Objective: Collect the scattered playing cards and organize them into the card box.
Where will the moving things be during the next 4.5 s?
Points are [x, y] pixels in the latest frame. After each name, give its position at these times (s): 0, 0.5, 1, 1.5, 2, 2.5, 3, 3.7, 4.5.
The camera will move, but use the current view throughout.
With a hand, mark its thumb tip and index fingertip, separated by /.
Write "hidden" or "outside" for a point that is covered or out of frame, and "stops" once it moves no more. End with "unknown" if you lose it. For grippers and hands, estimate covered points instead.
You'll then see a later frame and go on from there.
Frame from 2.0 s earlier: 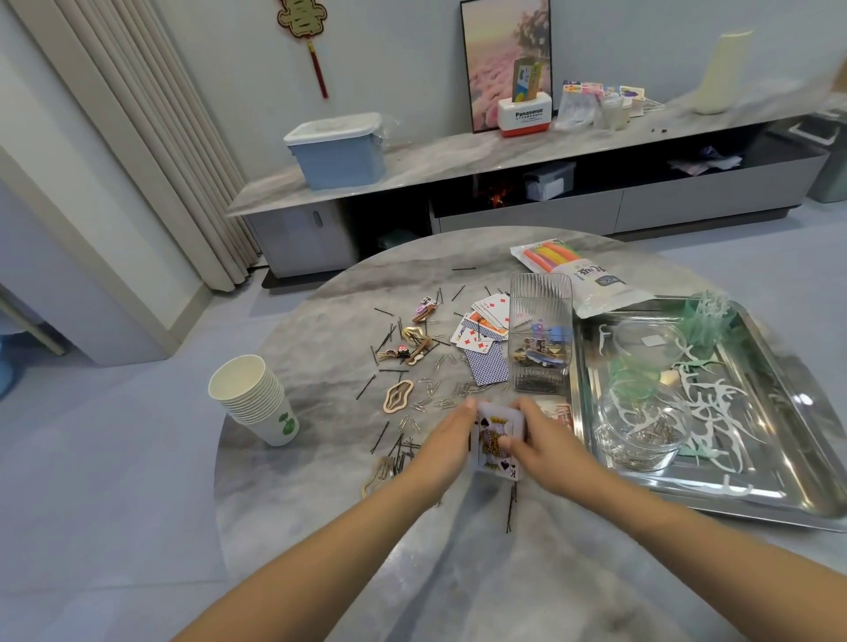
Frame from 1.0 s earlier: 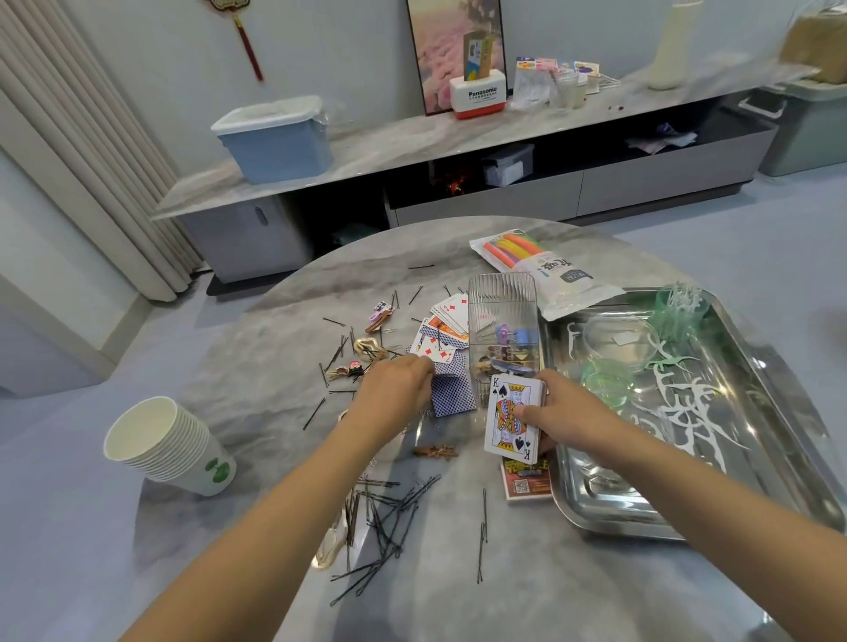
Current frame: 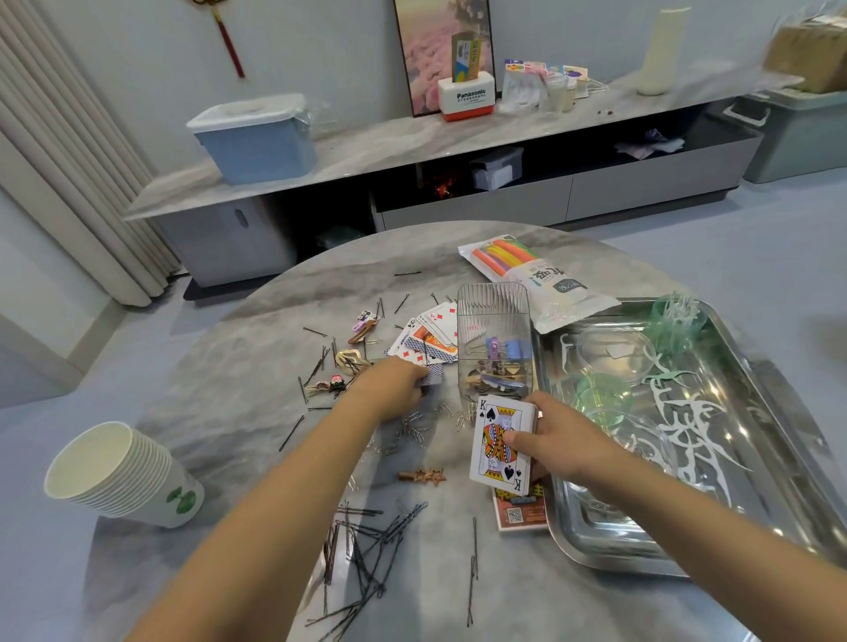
deck of playing cards: [503, 443] [492, 453] [462, 466] [487, 419] [488, 425] [482, 430] [481, 437] [479, 440] [470, 447]
joker playing card: [429, 377] [443, 452] [455, 462] [478, 415] [478, 421] [481, 428] hidden hidden hidden
seven of diamonds and queen cards: [409, 349] [409, 349] [409, 349] [407, 343] [382, 360] [441, 420] [487, 419] [486, 419] [480, 428]
eight of clubs card: hidden [412, 378] [412, 378] [412, 378] [412, 378] [412, 378] [404, 371] [415, 413] [414, 439]
left hand: [413, 382]/[420, 382] [440, 437]/[441, 426] [453, 441]/[461, 395] [421, 351]/[396, 341] [377, 349]/[363, 352] [427, 415]/[431, 411] [419, 379]/[421, 381] [425, 422]/[394, 375] [415, 464]/[418, 452]
right hand: [501, 433]/[507, 414] [486, 446]/[486, 424] [455, 444]/[447, 423] [479, 407]/[481, 381] [479, 414]/[481, 392] [472, 411]/[474, 395] [476, 429]/[478, 410] [476, 425]/[479, 404] [466, 431]/[454, 429]

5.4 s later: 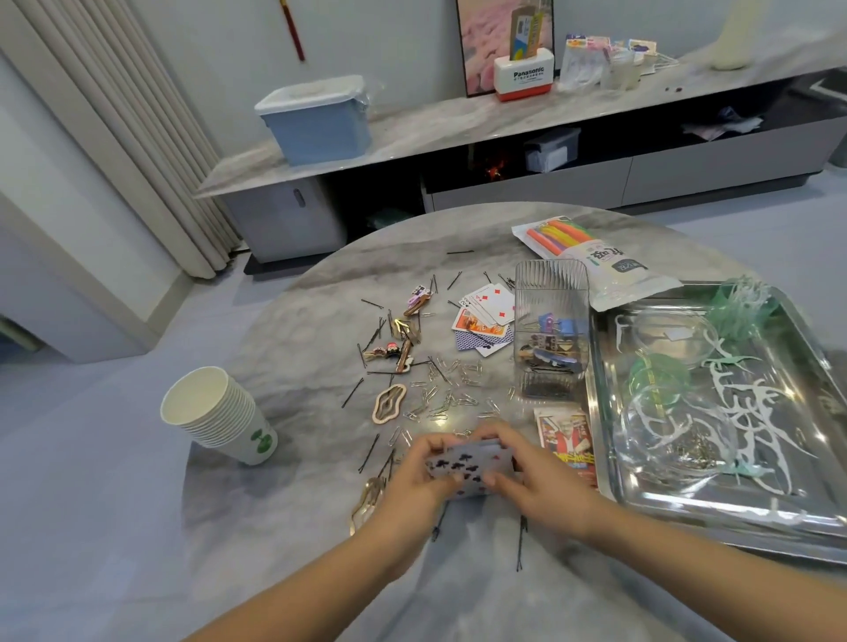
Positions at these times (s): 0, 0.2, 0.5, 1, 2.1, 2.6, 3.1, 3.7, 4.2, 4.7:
deck of playing cards: [470, 466] [477, 476] [489, 470] [498, 461] [559, 379] [545, 412] [591, 459] [542, 473] [547, 485] [553, 484]
eight of clubs card: [468, 469] [474, 467] [482, 466] [496, 462] [563, 357] [554, 405] [617, 470] [561, 494] [574, 511] [580, 504]
four and three of diamonds cards: [491, 303] [491, 303] [491, 303] [491, 303] [489, 328] [478, 428] [466, 448] [481, 471] [522, 483] [529, 480]
orange picture card: [476, 323] [476, 323] [476, 323] [476, 323] [476, 323] [476, 323] [476, 323] [476, 323] [476, 323] [451, 453]
left hand: [463, 482]/[465, 448] [484, 484]/[477, 434] [476, 452]/[484, 428] [477, 400]/[499, 411] [497, 334]/[496, 306] [470, 420]/[479, 389] [455, 454]/[457, 416] [468, 469]/[483, 455] [493, 454]/[503, 452] [445, 461]/[433, 430]
right hand: [482, 477]/[470, 441] [481, 480]/[470, 436] [473, 478]/[468, 433] [481, 444]/[486, 427] [547, 361]/[551, 350] [534, 394]/[536, 378] [573, 433]/[580, 425] [534, 452]/[522, 443] [529, 454]/[518, 453] [539, 456]/[530, 455]

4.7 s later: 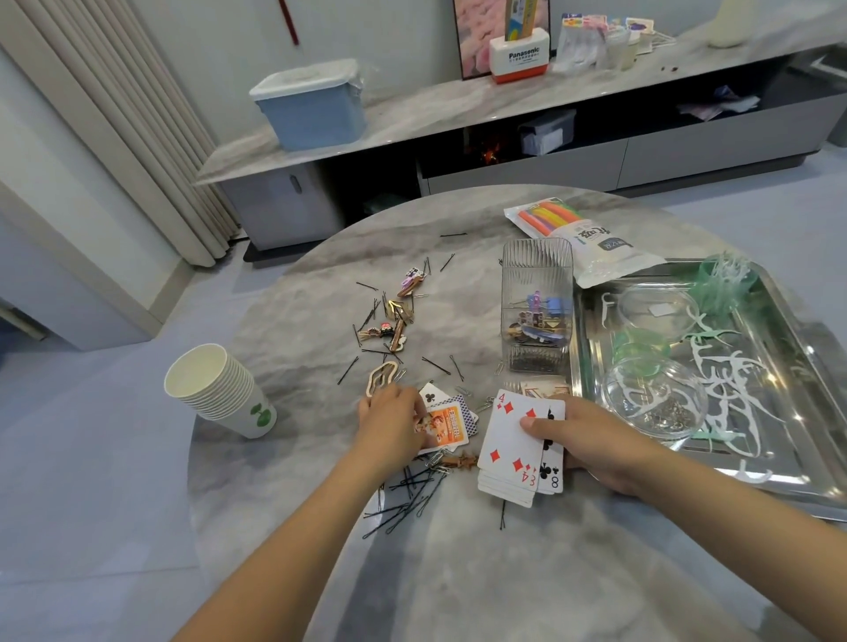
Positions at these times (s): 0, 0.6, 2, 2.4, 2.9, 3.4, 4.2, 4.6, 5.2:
deck of playing cards: [535, 447] [534, 445] [531, 436] [530, 446] [495, 479] [452, 486] [447, 541] [452, 531] [472, 480]
four and three of diamonds cards: [512, 445] [510, 442] [527, 449] [524, 466] hidden hidden hidden hidden hidden
orange picture card: [443, 426] [421, 396] [521, 429] [515, 451] [501, 500] hidden hidden hidden hidden
five of spades and club cards: [447, 404] [447, 404] [453, 437] [456, 422] [445, 546] [409, 624] outside outside outside
left hand: [435, 431]/[425, 403] [427, 399]/[420, 402] [413, 428]/[452, 397] [425, 412]/[426, 401] [427, 463]/[440, 456] [442, 500]/[437, 475] [430, 548]/[430, 506] [433, 543]/[440, 506] [447, 474]/[448, 455]
right hand: [522, 423]/[514, 422] [521, 419]/[513, 420] [525, 400]/[519, 402] [521, 410]/[520, 412] [494, 439]/[483, 440] [469, 449]/[447, 459] [466, 545]/[431, 499] [477, 538]/[451, 512] [483, 482]/[474, 452]

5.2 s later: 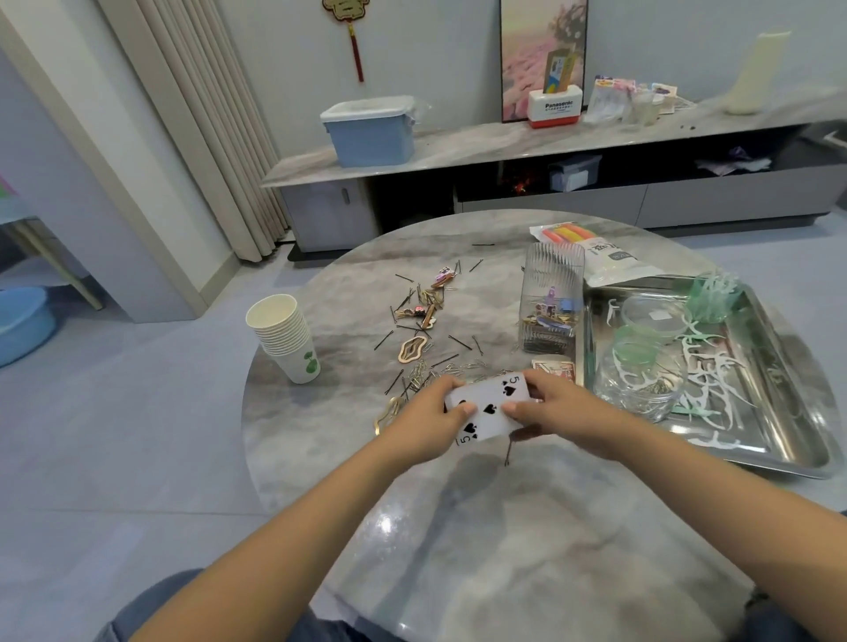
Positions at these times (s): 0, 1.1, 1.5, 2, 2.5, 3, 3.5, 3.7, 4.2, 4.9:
deck of playing cards: [488, 408] [598, 327] [602, 330] [558, 335] [550, 352] [541, 363] [544, 374] [540, 372] [553, 361] hidden
five of spades and club cards: [488, 408] [598, 327] [602, 330] [558, 335] [550, 351] [541, 363] [544, 374] [540, 372] [553, 361] hidden
red card box: [555, 369] [538, 396] [538, 399] [501, 389] [498, 384] [489, 380] [501, 388] [502, 384] [507, 367] [511, 353]
left hand: [469, 399]/[470, 390] [530, 380]/[550, 368] [553, 404]/[536, 374] [509, 404]/[507, 332] [505, 406]/[506, 338] [497, 400]/[502, 334] [500, 409]/[518, 344] [502, 406]/[516, 339] [515, 397]/[500, 331] [521, 386]/[495, 334]
right hand: [497, 408]/[492, 388] [614, 319]/[609, 312] [618, 323]/[613, 313] [573, 329]/[564, 317] [559, 349]/[549, 342] [553, 358]/[548, 346] [539, 364]/[539, 356] [541, 361]/[539, 347] [548, 355]/[540, 348] [558, 334]/[527, 318]

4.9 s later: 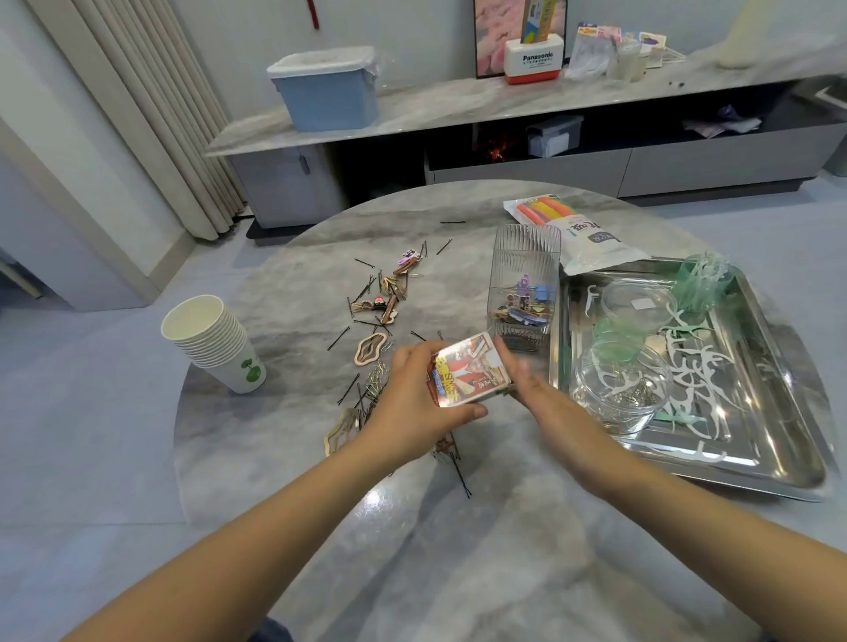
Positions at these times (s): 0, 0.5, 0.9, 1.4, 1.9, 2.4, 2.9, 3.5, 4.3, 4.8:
red card box: [470, 369] [463, 362] [458, 364] [458, 364] [467, 377] [477, 399] [477, 390] [479, 400] [479, 378] [540, 341]
left hand: [482, 406]/[454, 343] [482, 398]/[450, 331] [477, 400]/[449, 334] [477, 399]/[450, 335] [493, 405]/[475, 331] [494, 435]/[485, 353] [494, 425]/[481, 336] [500, 428]/[486, 339] [506, 405]/[473, 323] [520, 342]/[521, 317]
right hand: [522, 352]/[488, 327] [515, 356]/[488, 318] [512, 360]/[486, 322] [509, 354]/[476, 332] [505, 377]/[490, 345] [497, 383]/[481, 356] [504, 371]/[483, 364] [497, 379]/[488, 366] [497, 372]/[481, 343] [565, 335]/[564, 310]

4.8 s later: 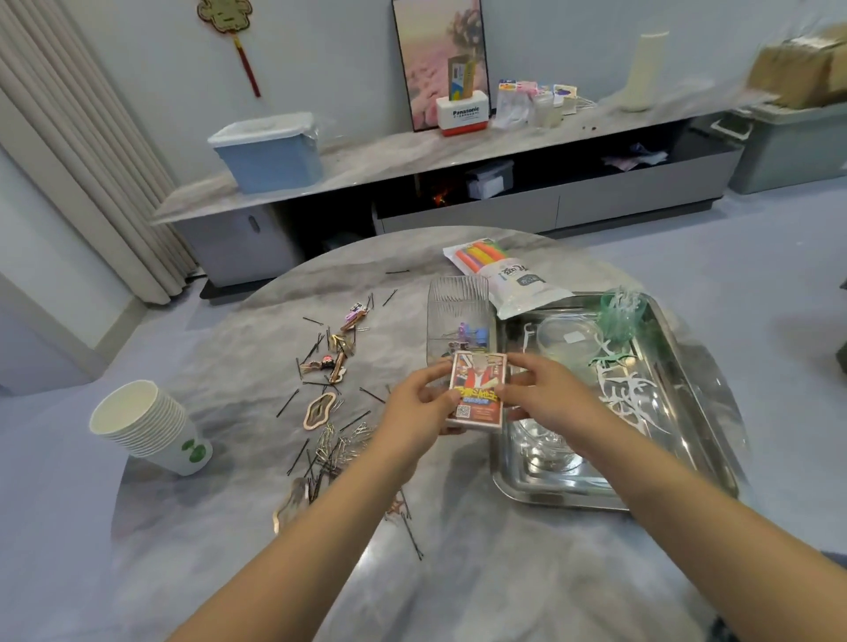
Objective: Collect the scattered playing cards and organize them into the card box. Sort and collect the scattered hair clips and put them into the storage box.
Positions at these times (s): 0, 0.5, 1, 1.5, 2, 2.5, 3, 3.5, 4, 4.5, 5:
red card box: [476, 389] [462, 427] [470, 421] [477, 414] [477, 414] [477, 414] [477, 414] [477, 414] [477, 414] [477, 414] hidden
clear round plastic container: [548, 441] [548, 429] [503, 425] [431, 509] [451, 507] [477, 502] stops
bronze star hair clip: hidden hidden hidden [386, 495] [386, 495] [383, 497] [377, 472] [371, 450] [364, 406] [379, 395] [392, 386]
gold oval hair clip: [290, 508] [290, 508] [290, 508] [290, 508] [290, 508] [295, 496] [299, 491] [304, 487] hidden hidden hidden
beige wavy hair clip: [319, 410] [319, 410] [319, 410] [319, 410] [319, 410] [319, 410] [319, 410] [319, 410] [324, 410] [349, 375] [381, 368]
black and pink decorated hair clip: [320, 364] [320, 364] [320, 364] [320, 364] [320, 364] [320, 364] [320, 364] [320, 364] [320, 364] [326, 359] [348, 362]
left hand: [455, 394]/[455, 368] [445, 426]/[451, 412] [480, 390]/[491, 396] [353, 480]/[360, 464] [347, 526]/[352, 511] [324, 553]/[318, 527] [311, 502]/[304, 501] [316, 466]/[310, 482] [310, 388]/[311, 395] [322, 359]/[330, 364] [351, 367]/[342, 357]
right hand: [495, 383]/[495, 357] [523, 446]/[524, 364] [493, 458]/[486, 359] [421, 561]/[399, 445] [444, 538]/[413, 446] [375, 549]/[360, 488] [371, 511]/[360, 497] [362, 459]/[358, 454] [343, 386]/[339, 399] [341, 362]/[343, 371] [371, 346]/[361, 365]

